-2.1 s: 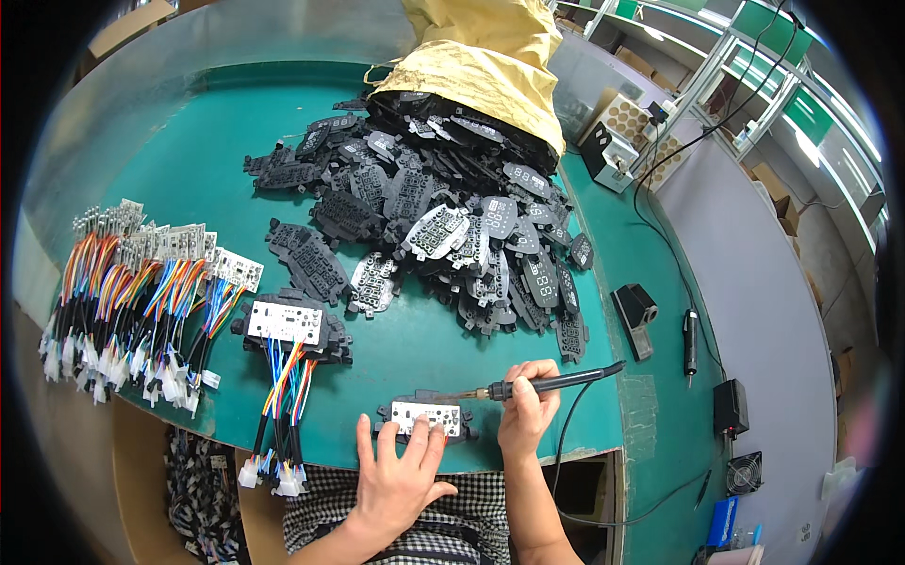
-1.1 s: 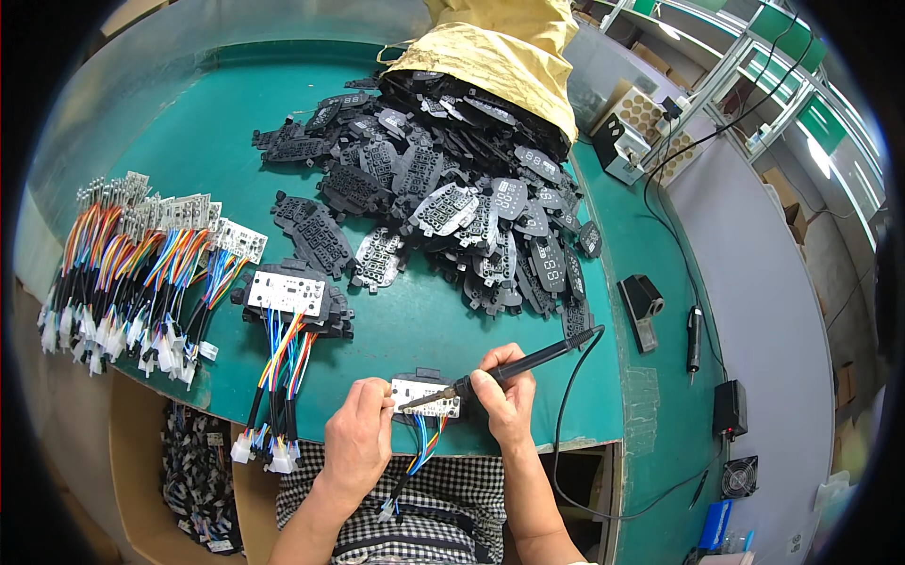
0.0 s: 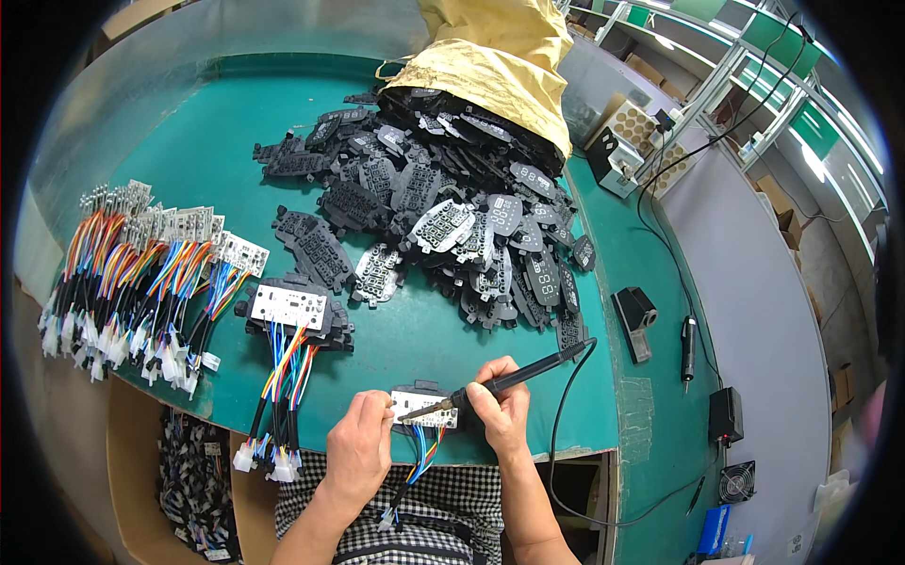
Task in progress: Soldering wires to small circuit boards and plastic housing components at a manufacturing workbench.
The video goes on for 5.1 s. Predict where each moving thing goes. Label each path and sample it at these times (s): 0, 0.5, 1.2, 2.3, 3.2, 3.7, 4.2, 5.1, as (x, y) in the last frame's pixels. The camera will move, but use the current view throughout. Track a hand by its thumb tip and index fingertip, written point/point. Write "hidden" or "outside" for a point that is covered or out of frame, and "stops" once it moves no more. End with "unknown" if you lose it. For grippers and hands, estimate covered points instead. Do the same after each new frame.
black soldering iron: (499, 383) (539, 384) (581, 378) (562, 384) (525, 388) (527, 391) (553, 388) (562, 376)
wired circuit board in black housing: (424, 408) (423, 408) (286, 298) stops
black plastic housing: (443, 226) (443, 226) (443, 226) (432, 415) stops
left hand: (384, 419)/(386, 405) (384, 417)/(389, 401) (239, 302)/(236, 278) (417, 437)/(415, 410) (414, 441)/(400, 386) (413, 439)/(404, 386) (423, 437)/(410, 387) (182, 239)/(174, 203)
right hand: (470, 385)/(480, 382) (532, 374)/(540, 374) (584, 369)/(582, 372) (558, 376)/(563, 375) (494, 389)/(505, 387) (496, 391)/(506, 389) (536, 382)/(546, 381) (564, 363)/(563, 364)

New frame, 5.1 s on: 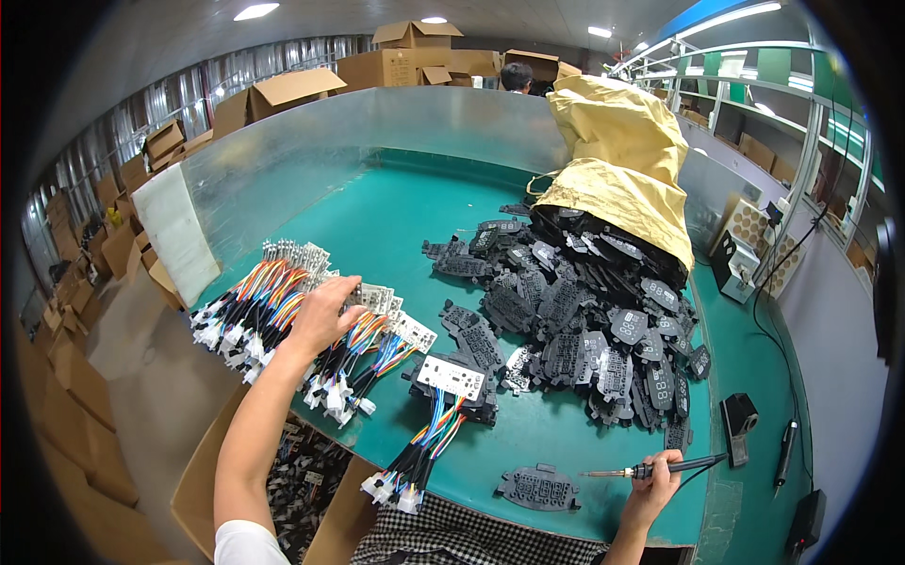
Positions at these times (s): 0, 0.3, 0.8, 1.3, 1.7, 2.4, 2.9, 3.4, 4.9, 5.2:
black soldering iron: (659, 469) (660, 474) (661, 468) (662, 472) (656, 473) (641, 487) (639, 488) (638, 488) (633, 472) (633, 472)
white circuit board with wires: (344, 294) (266, 240) (545, 484) (551, 488) (533, 485) stops
left hand: (362, 307)/(359, 277) (273, 261)/(261, 225) (538, 503)/(556, 470) (552, 506)/(558, 478) (551, 537)/(537, 496) (521, 520)/(540, 498) stops
right hand: (662, 457)/(662, 459) (662, 464)/(663, 467) (659, 457)/(658, 462) (661, 460)/(658, 466) (659, 463)/(657, 467) (625, 485)/(635, 484) (621, 488)/(633, 486) (620, 487)/(632, 485) (618, 469)/(627, 467) (617, 469)/(626, 467)

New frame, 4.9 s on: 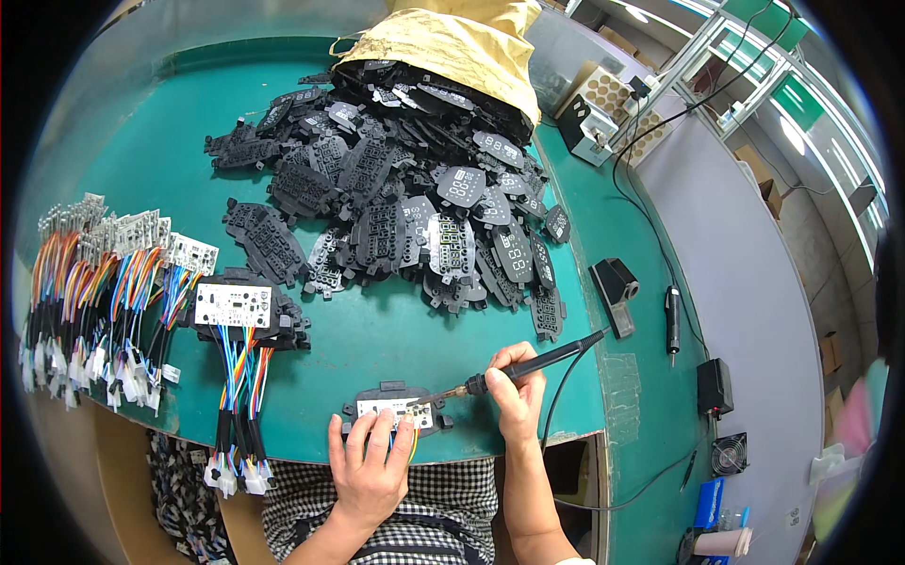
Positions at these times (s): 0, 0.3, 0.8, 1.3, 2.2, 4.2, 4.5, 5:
black soldering iron: (509, 371) (508, 372) (508, 373) (517, 376) (534, 383) (464, 369) stops

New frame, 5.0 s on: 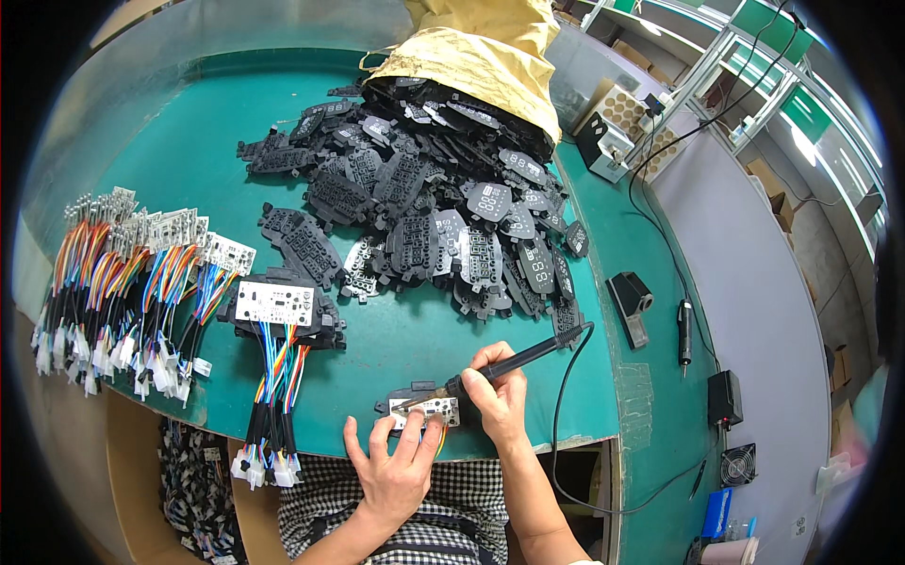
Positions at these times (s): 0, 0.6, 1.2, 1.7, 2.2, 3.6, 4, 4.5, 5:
black soldering iron: (491, 371) (489, 373) (498, 375) (518, 380) (497, 387) (498, 386) (547, 382) (584, 372) (590, 375)
black plastic housing: (420, 405) (420, 405) (420, 404) (422, 403) hidden hidden (425, 404) (279, 283) (279, 291)
white circuit board with wires: (424, 412) (423, 412) (423, 412) (424, 412) hidden hidden (424, 411) (276, 292) (275, 298)
left hand: (421, 452)/(434, 424) (423, 453)/(434, 425) (421, 452)/(433, 425) (400, 435)/(399, 425) unknown
right hand: (465, 372)/(475, 369) (462, 375)/(475, 370) (467, 376)/(478, 373) (502, 377)/(511, 373) (473, 388)/(484, 384) (471, 388)/(482, 385) (540, 374)/(549, 374) (593, 360)/(590, 364) (597, 364)/(592, 367)

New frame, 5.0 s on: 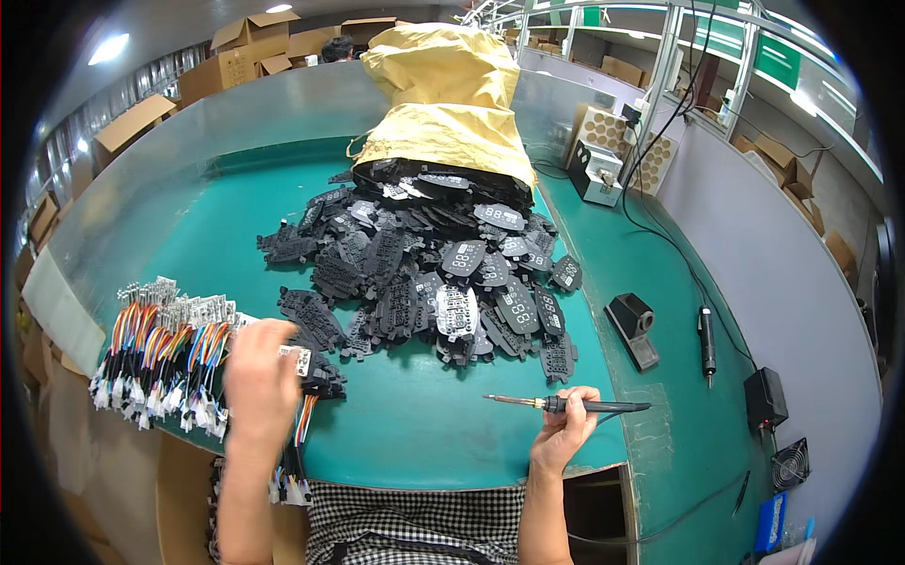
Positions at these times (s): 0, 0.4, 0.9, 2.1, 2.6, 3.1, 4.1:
black soldering iron: (573, 405) (574, 409) (535, 408) (495, 417) (496, 416) (536, 411) (539, 407)
black plastic housing: (396, 304) (400, 325) (415, 440) hidden (420, 446) stops
left hand: (299, 358)/(296, 332) (397, 369)/(403, 358) (388, 466)/(383, 447) unknown
right hand: (577, 393)/(575, 397) (580, 397)/(578, 401) (527, 400)/(534, 401) (470, 420)/(481, 418) (471, 420)/(482, 418) (534, 398)/(540, 401) (535, 396)/(542, 400)

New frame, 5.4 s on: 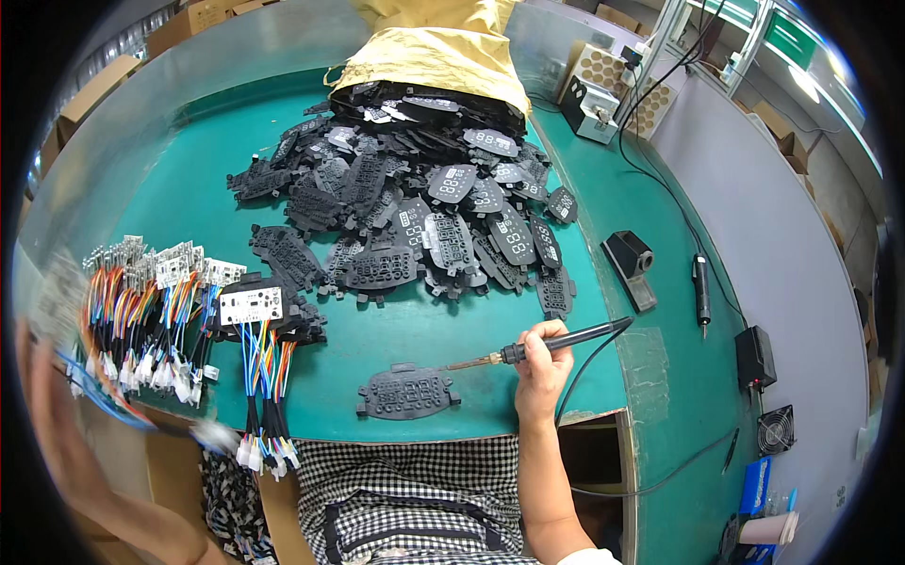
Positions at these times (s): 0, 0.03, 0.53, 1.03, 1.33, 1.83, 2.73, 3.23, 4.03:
black soldering iron: (537, 346) (542, 348) (540, 348) (538, 352) (538, 354) (534, 356) (525, 367) stops
white circuit board with wires: (59, 299) (106, 329) (416, 389) (415, 390) (411, 392) stops
left hand: (79, 397)/(75, 362) (79, 397)/(75, 362) (387, 411)/(396, 396) (382, 413)/(399, 398) (373, 414)/(394, 397) (370, 408)/(388, 394) (427, 435)/(410, 401) (419, 422)/(412, 406) (417, 423)/(411, 406)
right hand: (535, 338)/(540, 341) (533, 337)/(538, 341) (532, 337)/(536, 341) (531, 341)/(536, 345) (531, 343)/(536, 347) (525, 347)/(530, 350) (504, 369)/(516, 365) stops

